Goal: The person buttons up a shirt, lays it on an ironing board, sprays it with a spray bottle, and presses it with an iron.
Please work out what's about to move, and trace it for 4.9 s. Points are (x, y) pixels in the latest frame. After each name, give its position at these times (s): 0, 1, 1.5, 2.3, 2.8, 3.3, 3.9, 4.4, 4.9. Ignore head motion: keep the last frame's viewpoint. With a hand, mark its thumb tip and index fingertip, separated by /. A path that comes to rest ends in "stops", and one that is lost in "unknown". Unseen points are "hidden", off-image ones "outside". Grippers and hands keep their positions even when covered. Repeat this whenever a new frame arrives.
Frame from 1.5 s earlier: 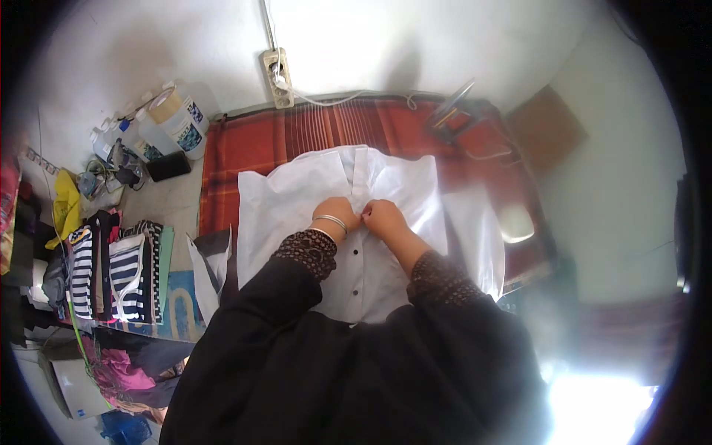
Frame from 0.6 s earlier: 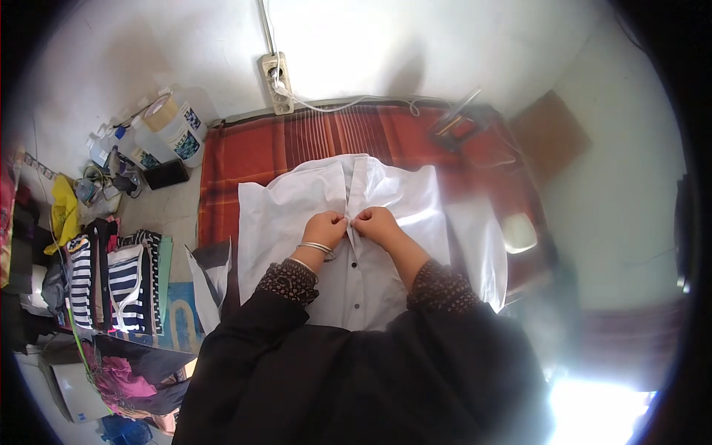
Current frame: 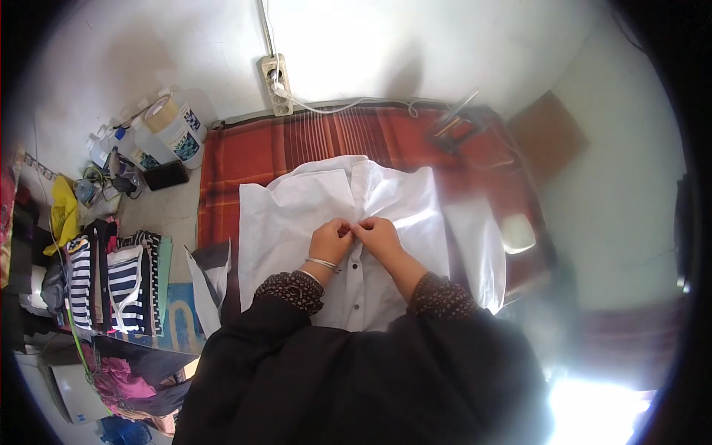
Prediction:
white button-up shirt: (352, 254) (353, 253) (373, 276) (350, 274) (362, 307) outside (384, 436) (402, 299) (293, 241)
left hand: (353, 229)/(348, 227) (302, 238)/(299, 216) (300, 352)/(295, 351) (361, 367)/(348, 355) (352, 351)/(344, 347) outside (125, 435)/(124, 416) unknown
right hand: (355, 226)/(360, 227) (466, 233)/(475, 222) (507, 241)/(508, 237) (508, 284)/(515, 277) (542, 305)/(540, 296) (606, 345)/(602, 339) (543, 336)/(544, 327) (586, 172)/(594, 152) (503, 210)/(499, 200)

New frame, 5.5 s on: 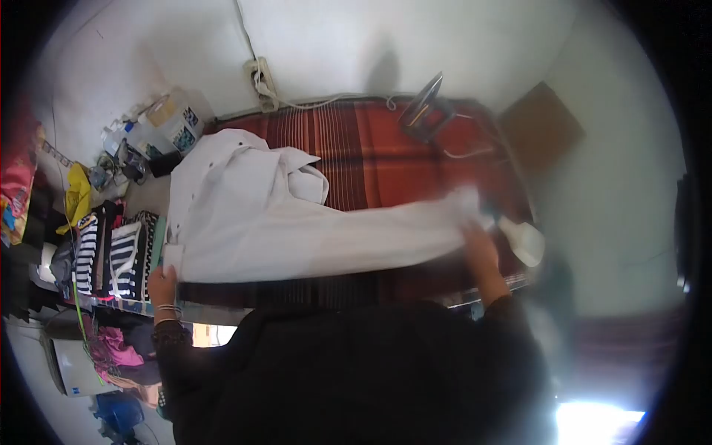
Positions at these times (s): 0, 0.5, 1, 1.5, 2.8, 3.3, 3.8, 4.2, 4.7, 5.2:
white button-up shirt: (256, 217) (264, 228) (271, 206) (260, 216) (256, 215) (260, 209) (257, 215) (265, 212) stops
left hand: (169, 265)/(164, 271) (260, 209)/(268, 201) (246, 121)/(245, 115) (284, 202)/(278, 199) (238, 261)/(243, 261) (247, 257)/(254, 258) (250, 269)/(238, 289) (336, 242)/(338, 219) (317, 226)/(315, 196) (336, 251)/(332, 219)
right hand: (473, 243)/(463, 224) (453, 219)/(444, 204) (459, 217)/(466, 212) (474, 219)/(476, 211) (333, 222)/(329, 201) (356, 257)/(356, 233) (384, 266)/(383, 260) (460, 221)/(460, 214) (451, 246)/(460, 223) (456, 248)/(452, 229)

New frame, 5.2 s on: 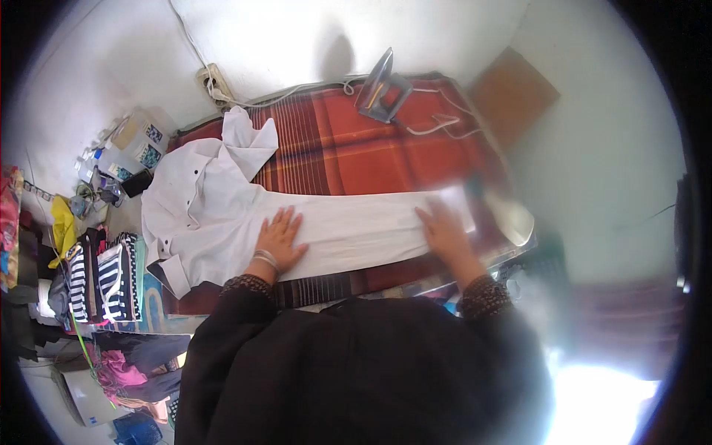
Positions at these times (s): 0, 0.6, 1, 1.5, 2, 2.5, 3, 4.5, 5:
white spray bottle with green nozzle: (507, 215) (486, 198) (348, 238) (433, 249) (504, 244) (491, 197) hidden hidden hidden
gray electric iron: (383, 90) (383, 90) (383, 90) (383, 90) (383, 90) (383, 90) (377, 90) (237, 241) (226, 255)
left hand: (304, 246)/(297, 214) (239, 315)/(232, 302) (211, 317)/(210, 306) (216, 277)/(215, 265) (295, 251)/(282, 223) (285, 258)/(264, 238) (246, 312)/(226, 302) (197, 287)/(196, 280) (199, 286)/(198, 280)
right hand: (428, 227)/(421, 208) (457, 182)/(458, 157) (303, 232)/(298, 221) (395, 238)/(388, 224) (476, 222)/(475, 211) (474, 178)/(473, 158) (367, 79)/(376, 71) (240, 247)/(245, 225) (230, 263)/(233, 243)

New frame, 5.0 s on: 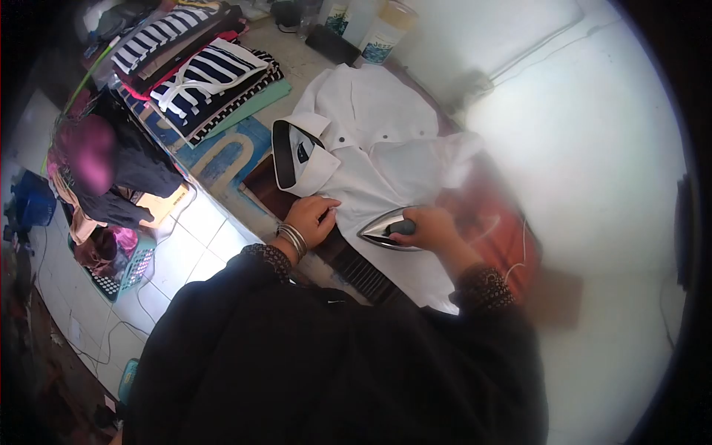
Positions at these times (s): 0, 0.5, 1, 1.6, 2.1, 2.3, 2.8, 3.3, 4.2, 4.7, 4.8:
gray electric iron: (400, 230) (422, 227) (402, 236) (436, 238) (432, 253) (444, 256) (434, 261) (451, 317) (450, 249) (440, 240) (432, 238)
left hand: (333, 213)/(336, 206) (331, 214)/(335, 206) (333, 215)/(337, 207) (332, 214)/(336, 207) (333, 213)/(337, 205) (334, 213)/(337, 206) (332, 213)/(330, 198) (364, 229)/(356, 228) (359, 229)/(361, 221) (358, 223)/(357, 215) (352, 222)/(348, 220)
right hand: (393, 237)/(408, 225) (415, 229)/(427, 217) (395, 244)/(407, 230) (431, 229)/(441, 221) (434, 239)/(448, 236) (445, 246)/(453, 243) (434, 248)/(445, 244) (446, 317)/(460, 306) (451, 233)/(464, 224) (437, 233)/(449, 223) (429, 233)/(441, 222)

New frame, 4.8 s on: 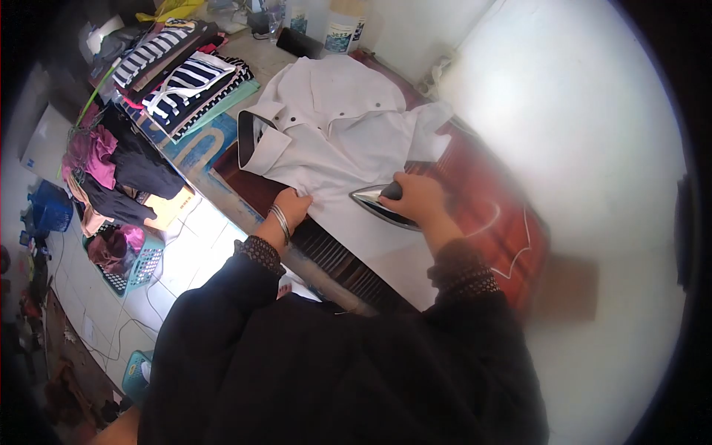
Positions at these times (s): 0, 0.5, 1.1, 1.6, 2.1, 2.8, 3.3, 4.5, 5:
gray electric iron: (392, 206) (361, 207) (345, 215) (360, 209) (364, 222) (418, 288) (441, 269) (465, 320) (469, 315)
left hand: (309, 195)/(309, 196) (306, 198)/(299, 198) (294, 190)/(285, 198) (291, 191)/(285, 197) (284, 187)/(282, 195) (356, 222)/(355, 200) (357, 233)/(354, 202) (325, 210)/(315, 182) (319, 204)/(306, 180)
right hand: (385, 199)/(400, 188) (353, 206)/(366, 192) (330, 220)/(342, 201) (349, 210)/(362, 193) (355, 228)/(368, 210) (411, 298)/(425, 284) (448, 264)/(460, 258) (474, 321)/(486, 317) (480, 315)/(491, 312)

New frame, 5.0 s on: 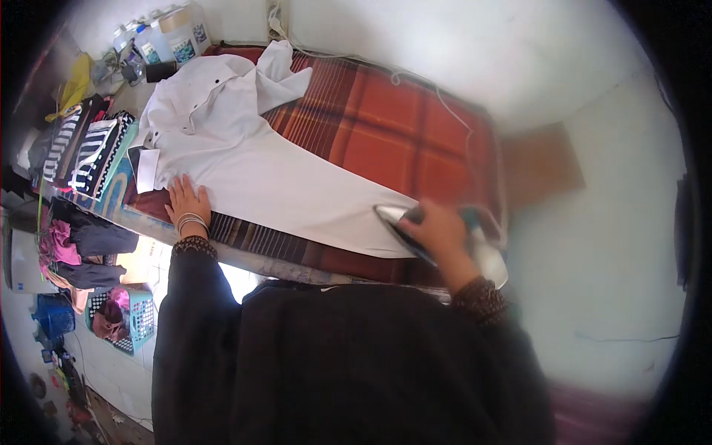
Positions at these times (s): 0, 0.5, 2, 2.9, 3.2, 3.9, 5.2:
white button-up shirt: (228, 142) (228, 142) (228, 143) (80, 212) (181, 122) (225, 122) (210, 132)
gray electric iron: (409, 230) (428, 240) (443, 147) stops
left hand: (200, 188)/(183, 174) (201, 188)/(184, 175) (165, 189)/(167, 193) unknown
right hand: (405, 223)/(421, 215) (425, 231)/(441, 225) (419, 260)/(417, 245) (457, 214)/(464, 203) (440, 219)/(450, 209) (439, 221)/(452, 218) (480, 227)/(496, 208)

